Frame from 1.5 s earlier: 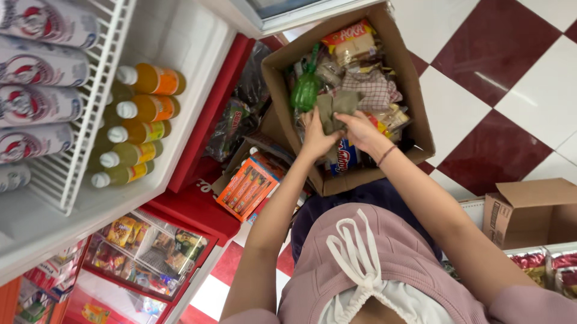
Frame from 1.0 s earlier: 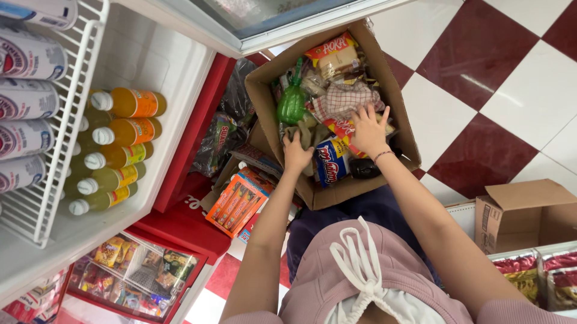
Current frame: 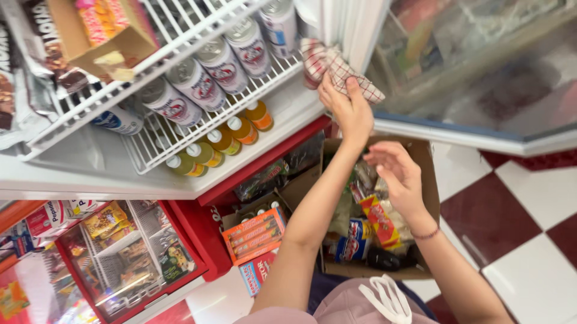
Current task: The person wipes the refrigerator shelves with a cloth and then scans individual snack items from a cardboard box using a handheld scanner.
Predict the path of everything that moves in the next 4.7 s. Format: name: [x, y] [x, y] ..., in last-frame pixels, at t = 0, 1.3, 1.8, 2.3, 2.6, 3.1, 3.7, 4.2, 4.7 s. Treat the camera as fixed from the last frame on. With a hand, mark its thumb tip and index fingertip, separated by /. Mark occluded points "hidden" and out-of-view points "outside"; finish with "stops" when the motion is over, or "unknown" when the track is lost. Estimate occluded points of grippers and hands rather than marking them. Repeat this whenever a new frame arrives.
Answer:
red and white checkered cloth: [335, 70] outside outside outside outside [25, 195] [130, 187] [169, 193] [209, 198]
left hand: [353, 77]/[326, 69] outside outside outside outside [79, 185]/[41, 180] [163, 182]/[143, 182] [190, 189]/[181, 187] [230, 197]/[217, 191]
right hand: [379, 169]/[374, 149] outside outside outside outside [125, 64]/[79, 23] [185, 156]/[159, 142] [204, 152]/[179, 137] [225, 166]/[198, 153]

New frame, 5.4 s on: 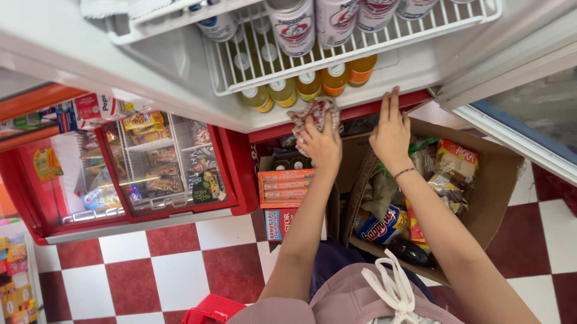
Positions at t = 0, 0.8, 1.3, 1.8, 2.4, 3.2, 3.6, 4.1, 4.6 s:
red and white checkered cloth: [314, 119] [406, 75] [404, 77] [405, 75] [404, 232] [445, 213] stops
large cardboard box of snacks: [431, 198] [431, 198] [431, 198] [431, 198] [431, 198] [433, 208] [416, 203] [419, 209] [419, 209]
black handheld barcode scanner: [409, 252] [409, 252] [409, 252] [409, 252] [409, 252] [409, 252] [409, 252] [409, 252] [384, 259]
left hand: [336, 130]/[328, 113] [428, 92]/[424, 67] [423, 91]/[426, 66] [419, 85]/[432, 64] [410, 221]/[411, 206] [378, 182]/[378, 164] [357, 184]/[358, 174] [369, 205]/[379, 196] [366, 248]/[370, 243]
right hand: [380, 127]/[389, 92] [416, 147]/[436, 116] [415, 167]/[432, 140] [424, 186]/[441, 162] [414, 206]/[411, 202] [463, 250]/[499, 254] [455, 250]/[462, 245] [412, 246]/[419, 240] [382, 266]/[386, 249]

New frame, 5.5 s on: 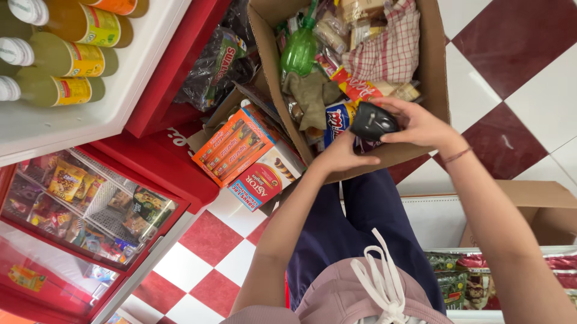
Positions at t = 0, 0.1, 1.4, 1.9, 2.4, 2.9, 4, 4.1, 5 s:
black handheld barcode scanner: [372, 122] [357, 108] [273, 82] [254, 92] [264, 136] [210, 115] [136, 128] [121, 128] [215, 113]
pink Soyjoy snack bar: hidden hidden [332, 64] [335, 65] [334, 65] [340, 79] [299, 100] [291, 96] [339, 57]
left hand: [376, 162]/[369, 122] [371, 149]/[356, 115] [290, 118]/[290, 90] [283, 126]/[273, 105] [295, 159]/[284, 147] [253, 158]/[252, 99] [201, 170]/[215, 116] [186, 168]/[206, 117] [260, 142]/[225, 113]
right hand: [383, 144]/[368, 106] [367, 131]/[361, 92] [340, 58]/[325, 52] [357, 68]/[343, 54] [375, 72]/[365, 52] [423, 42]/[366, 56] [370, 110]/[367, 89] [369, 103]/[368, 95] [392, 77]/[387, 42]

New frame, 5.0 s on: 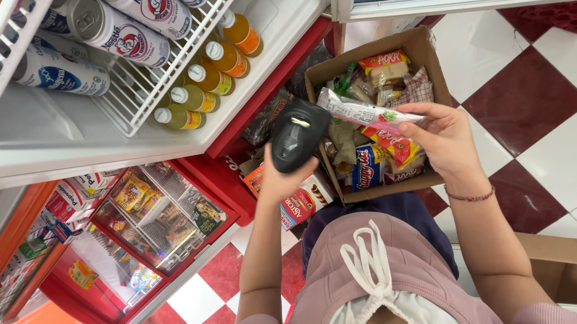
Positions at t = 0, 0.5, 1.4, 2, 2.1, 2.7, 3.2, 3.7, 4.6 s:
black handheld barcode scanner: [298, 135] [327, 147] [343, 169] [298, 133] [288, 131] [156, 170] [45, 242] outside [263, 148]
pink Soyjoy snack bar: [370, 114] [375, 104] [412, 108] [356, 119] [345, 125] [259, 100] [134, 33] outside [47, 36]
left hand: [315, 159]/[294, 139] [336, 170]/[331, 157] [331, 201]/[337, 171] [312, 156]/[321, 117] [306, 147]/[310, 116] [193, 198]/[147, 141] [71, 243]/[4, 158] [49, 164]/outside [284, 155]/[277, 147]
right hand: [401, 128]/[398, 109] [414, 120]/[409, 101] [454, 75]/[440, 76] [378, 153]/[377, 154] [365, 162]/[365, 161] [251, 155]/[235, 117] [64, 111]/[50, 87] outside [299, 77]/[294, 70]

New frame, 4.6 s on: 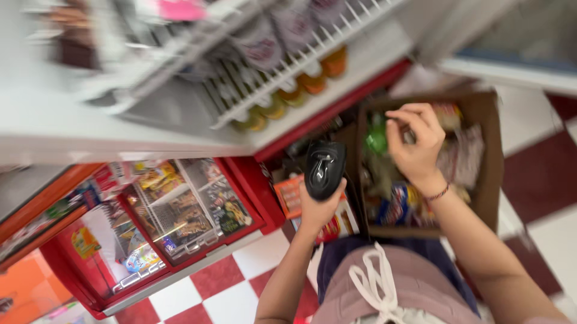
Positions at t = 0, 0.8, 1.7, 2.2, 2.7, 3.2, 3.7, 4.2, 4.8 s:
black handheld barcode scanner: [325, 168] [386, 165] [371, 170] [392, 178] [445, 203] [463, 217] [444, 198] [404, 182] [313, 236]
pink Soyjoy snack bar: hidden hidden [420, 167] [440, 200] [496, 185] [511, 179] [498, 179] [434, 201] [274, 90]
left hand: [344, 182]/[338, 173] [392, 176]/[387, 180] [379, 187]/[379, 174] [399, 206]/[405, 187] [456, 227]/[450, 213] [461, 242]/[461, 217] [453, 229]/[449, 200] [423, 211]/[415, 182] [355, 243]/[295, 189]
right hand: [393, 119]/[393, 113] [391, 180]/[391, 174] [423, 169]/[423, 162] [452, 209]/[452, 196] [522, 198]/[509, 183] [545, 165]/[526, 165] [493, 200]/[501, 195] [441, 229]/[439, 194] [320, 138]/[316, 109]

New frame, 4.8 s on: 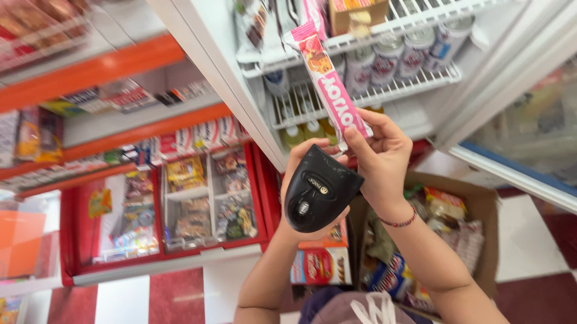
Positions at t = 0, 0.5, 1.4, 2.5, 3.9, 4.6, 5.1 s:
black handheld barcode scanner: [320, 189] [275, 102] [278, 118] [360, 234] [347, 262] [349, 260] [375, 229]
pink Soyjoy snack bar: [330, 86] [285, 20] [278, 8] hidden hidden hidden hidden
pink Soyjoy snack bar: hidden hidden hidden hidden [358, 212] [373, 223] [412, 245]
left hand: [351, 208]/[322, 146] [301, 117]/[266, 60] [301, 132]/[278, 93] [366, 245]/[360, 236] [351, 274]/[344, 265] [354, 274]/[352, 260] [380, 252]/[380, 235]
right hand: [349, 129]/[353, 111] [293, 68]/[301, 44] [304, 81]/[311, 64] [371, 231]/[379, 228] [350, 224]/[361, 220] [379, 235]/[383, 229] [431, 255]/[425, 246]

